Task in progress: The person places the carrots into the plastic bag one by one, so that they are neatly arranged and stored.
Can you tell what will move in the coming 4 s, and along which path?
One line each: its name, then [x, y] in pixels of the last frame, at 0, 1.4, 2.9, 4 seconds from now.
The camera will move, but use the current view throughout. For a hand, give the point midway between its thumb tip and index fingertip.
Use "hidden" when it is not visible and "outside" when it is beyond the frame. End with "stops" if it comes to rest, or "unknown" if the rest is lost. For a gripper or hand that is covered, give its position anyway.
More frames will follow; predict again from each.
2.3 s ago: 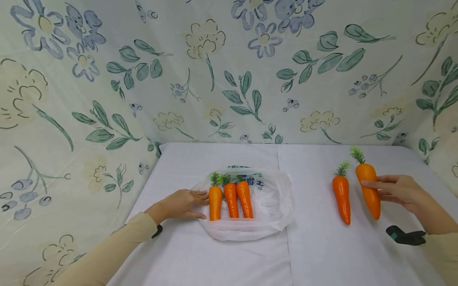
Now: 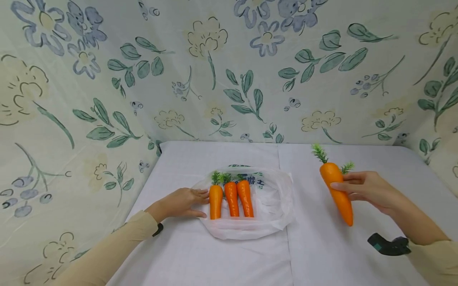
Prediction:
light orange toy carrot: [336, 190] [288, 206] [280, 210] [269, 203]
right hand: [342, 182] [288, 199] [278, 207] [268, 200]

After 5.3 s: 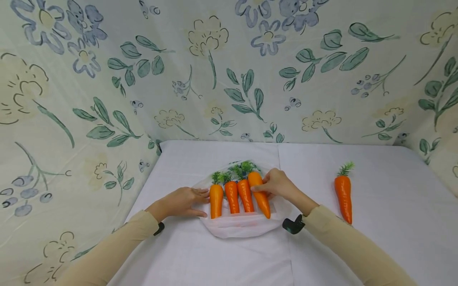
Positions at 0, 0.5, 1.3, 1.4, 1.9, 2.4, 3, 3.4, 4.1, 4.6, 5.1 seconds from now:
right hand: [261, 191] [259, 188] [262, 185] [262, 186] [261, 189] [260, 192] [260, 194] [260, 195] [266, 192] [274, 188] [290, 180]

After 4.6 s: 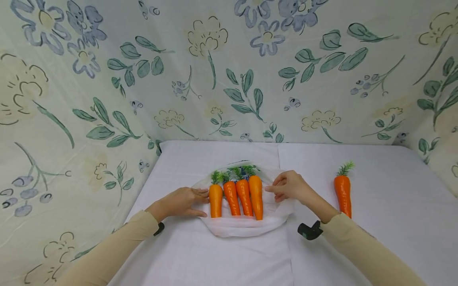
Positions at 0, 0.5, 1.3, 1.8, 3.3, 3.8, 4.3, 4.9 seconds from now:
dark orange toy carrot: [343, 196] [343, 196] [343, 196] [343, 196] [344, 197] [344, 195] [337, 195] [319, 198]
right hand: [274, 188] [289, 180] [338, 172] [351, 182] [350, 189] [352, 187] [343, 185] [320, 187]

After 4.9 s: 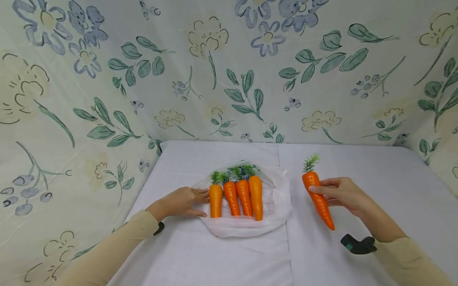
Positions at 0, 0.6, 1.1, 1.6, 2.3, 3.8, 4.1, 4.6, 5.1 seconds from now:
dark orange toy carrot: [318, 199] [302, 203] [288, 206] [284, 207] [282, 202] [273, 192] stops
right hand: [320, 187] [299, 193] [282, 198] [279, 201] [277, 199] [273, 188] stops

